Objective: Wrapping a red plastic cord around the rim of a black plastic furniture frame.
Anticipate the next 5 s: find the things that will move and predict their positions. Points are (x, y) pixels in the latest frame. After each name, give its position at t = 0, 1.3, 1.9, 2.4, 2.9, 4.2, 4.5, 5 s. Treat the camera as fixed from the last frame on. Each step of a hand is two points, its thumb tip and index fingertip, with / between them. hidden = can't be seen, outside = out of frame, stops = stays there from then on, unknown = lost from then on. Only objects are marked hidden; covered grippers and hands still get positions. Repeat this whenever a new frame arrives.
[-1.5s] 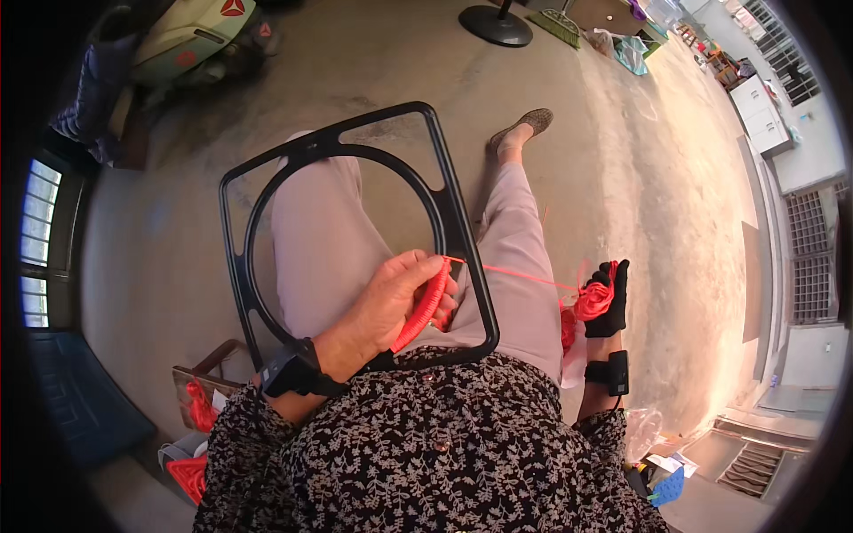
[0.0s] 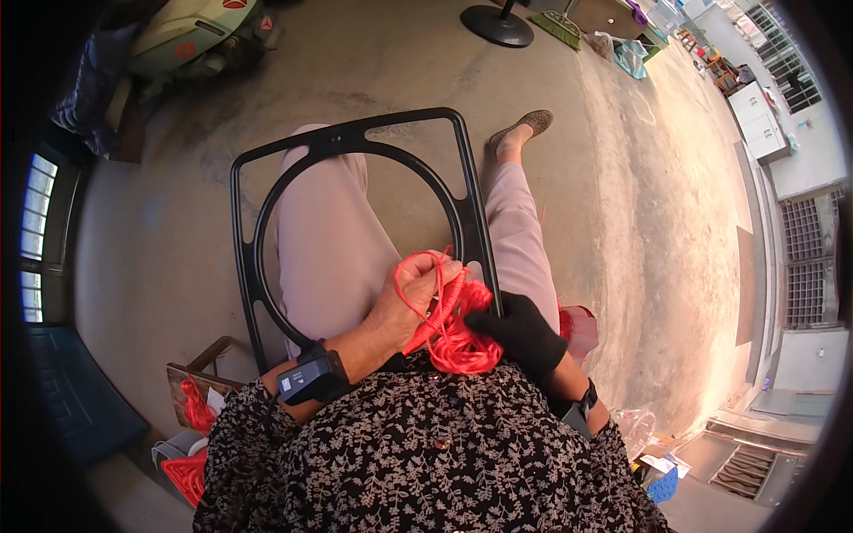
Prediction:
black plastic furniture frame: (357, 248) (369, 241) (386, 231) (378, 233) (391, 232) (326, 235) (323, 236) (337, 234)
red plastic cord bundle: (457, 324) (535, 263) (488, 160) (524, 135) (426, 227) (550, 295) (537, 280) (556, 273)
left hand: (455, 265)/(454, 272) (454, 255)/(460, 273) (473, 269)/(485, 291) (420, 317)/(411, 337) (422, 331)/(431, 338) (405, 267)/(416, 264) (402, 270)/(408, 263) (413, 271)/(420, 270)
right hand: (469, 313)/(465, 305) (563, 223)/(531, 235) (484, 159)/(494, 129) (534, 109)/(540, 93) (556, 131)/(543, 120) (568, 263)/(529, 260) (577, 255)/(544, 241) (602, 247)/(577, 235)

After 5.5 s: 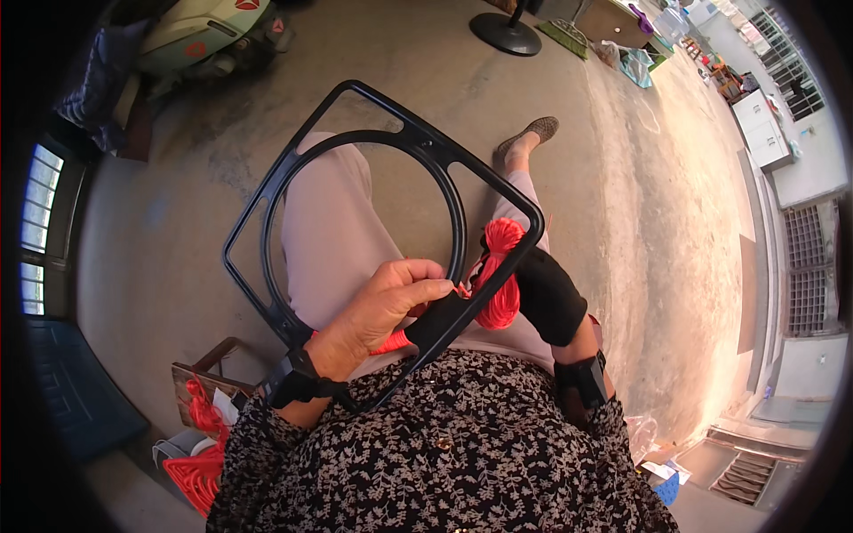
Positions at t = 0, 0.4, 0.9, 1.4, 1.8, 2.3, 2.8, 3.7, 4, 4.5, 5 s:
black plastic furniture frame: (368, 239) (372, 237) (378, 237) (369, 236) (364, 237) (360, 237) (344, 240) (380, 245) stops
red plastic cord bundle: (497, 276) (458, 257) (497, 208) (531, 318) (546, 306) (547, 280) (613, 299) (473, 272) (485, 219) (633, 315) (533, 305)
left hand: (446, 284)/(453, 288) (452, 261)/(465, 286) (449, 281)/(469, 291) (450, 271)/(464, 287) (451, 271)/(461, 278) (441, 276)/(443, 279) (419, 263)/(429, 267) (454, 259)/(470, 287) (449, 273)/(473, 289) (450, 271)/(474, 291) (462, 285)/(462, 295)
right hand: (515, 241)/(494, 234) (470, 240)/(443, 221) (526, 202)/(507, 194) (534, 298)/(537, 287) (552, 294)/(550, 278) (572, 278)/(560, 267) (627, 281)/(612, 268) (476, 260)/(456, 243) (520, 207)/(497, 196) (643, 292)/(624, 288) (543, 285)/(535, 270)

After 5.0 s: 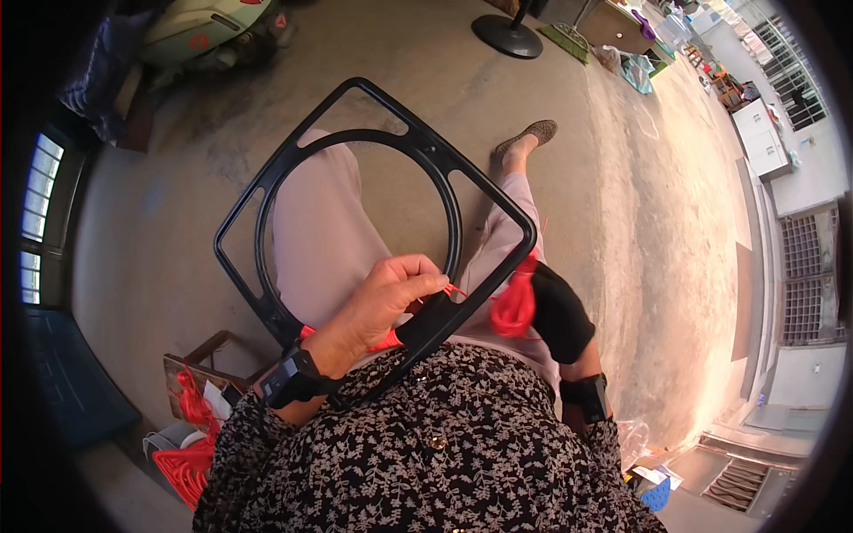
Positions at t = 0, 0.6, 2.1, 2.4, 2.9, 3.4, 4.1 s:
red plastic cord bundle: (514, 300) (460, 263) (449, 263) (456, 247) (614, 299) (534, 291) (462, 253)
left hand: (442, 278)/(442, 288) (434, 254)/(450, 283) (447, 268)/(453, 285) (436, 263)/(453, 279) (443, 279)/(460, 287) (448, 274)/(446, 282) (438, 254)/(457, 277)
right hand: (528, 282)/(520, 267) (458, 259)/(439, 237) (455, 238)/(435, 228) (477, 218)/(455, 212) (629, 267)/(605, 263) (541, 266)/(538, 253) (473, 239)/(456, 215)

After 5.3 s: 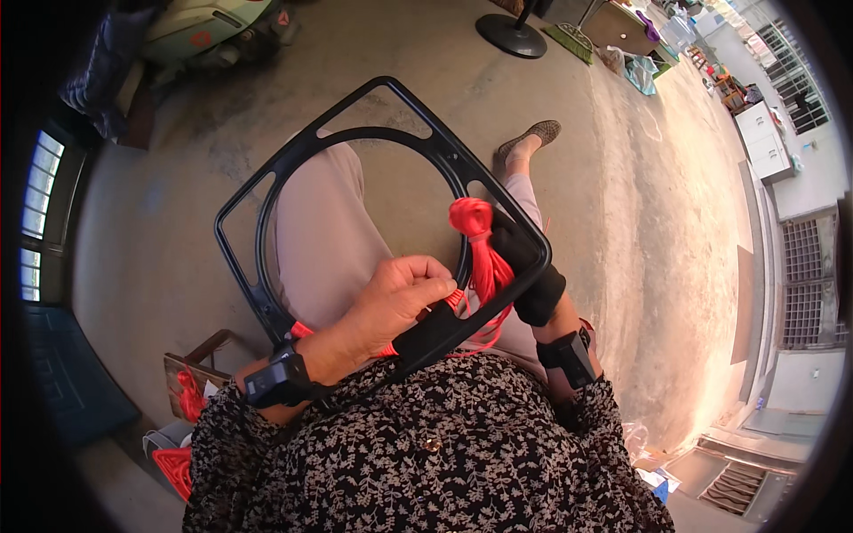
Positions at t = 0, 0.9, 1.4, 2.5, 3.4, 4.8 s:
red plastic cord bundle: (482, 253) (571, 317) (625, 313) (520, 232) (500, 268) (550, 302)
right hand: (476, 241)/(467, 216) (588, 276)/(568, 288) (647, 293)/(633, 292) (548, 229)/(537, 219) (511, 259)/(499, 246) (576, 279)/(553, 273)

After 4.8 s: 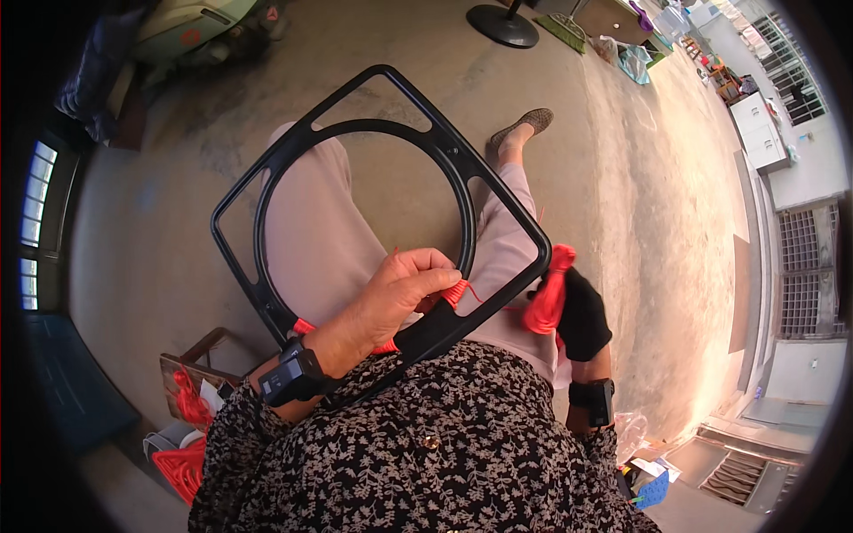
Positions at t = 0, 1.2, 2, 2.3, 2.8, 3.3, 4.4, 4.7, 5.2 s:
red plastic cord bundle: (548, 292) (505, 270) (415, 234) (436, 231) (493, 215) (616, 241) (503, 301) (530, 310) (573, 290)
left hand: (456, 270)/(456, 281) (461, 277)/(459, 284) (441, 257)/(461, 265) (441, 264)/(461, 270) (444, 265)/(463, 272) (450, 265)/(465, 277) (451, 282)/(454, 294) (446, 286)/(450, 299) (444, 279)/(444, 283)
right hand: (574, 269)/(551, 263) (517, 242)/(495, 221) (524, 203)/(506, 200) (477, 258)/(459, 243) (523, 229)/(522, 230) (627, 274)/(615, 266) (467, 336)/(473, 290) (502, 335)/(500, 300) (595, 286)/(585, 269)

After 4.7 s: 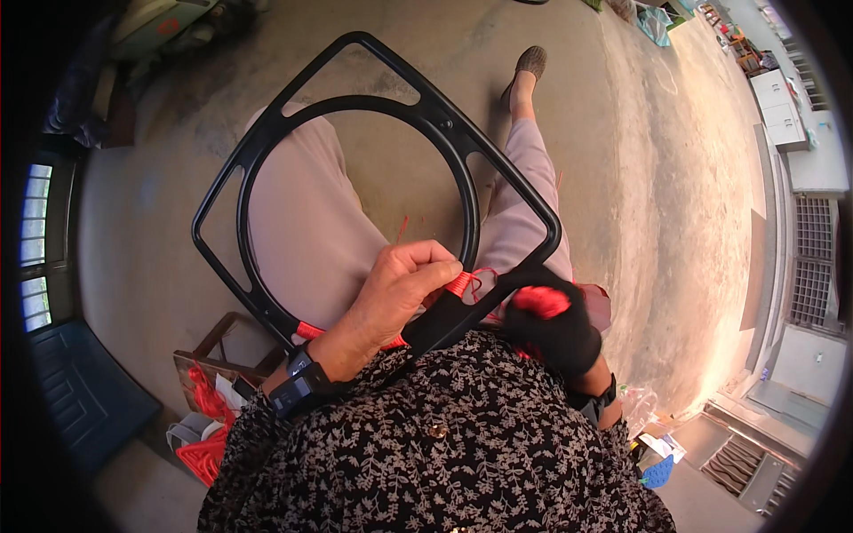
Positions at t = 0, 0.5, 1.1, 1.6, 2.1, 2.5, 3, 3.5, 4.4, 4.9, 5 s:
black plastic furniture frame: (361, 213) (365, 203) (315, 224) (322, 222) (323, 216) (325, 218) stops
red plastic cord bundle: (540, 304) (580, 282) stops
left hand: (455, 263)/(459, 277) (452, 256)/(452, 260) (384, 232)/(385, 239) (386, 223)/(391, 233) (386, 218)/(391, 227) (391, 222)/(392, 231) (390, 224)/(394, 233) (392, 225)/(393, 238) (387, 227)/(394, 234) (391, 228)/(396, 236) (397, 227)/(401, 233)
right hand: (513, 314)/(511, 277) (611, 259)/(601, 240) (662, 237)/(599, 193) (642, 234)/(584, 196) (642, 232)/(583, 196) (643, 233)/(586, 198) (642, 235)/(586, 201) (641, 236)/(596, 220) (639, 239)/(597, 217) (624, 241)/(597, 215) (627, 242)/(600, 215)

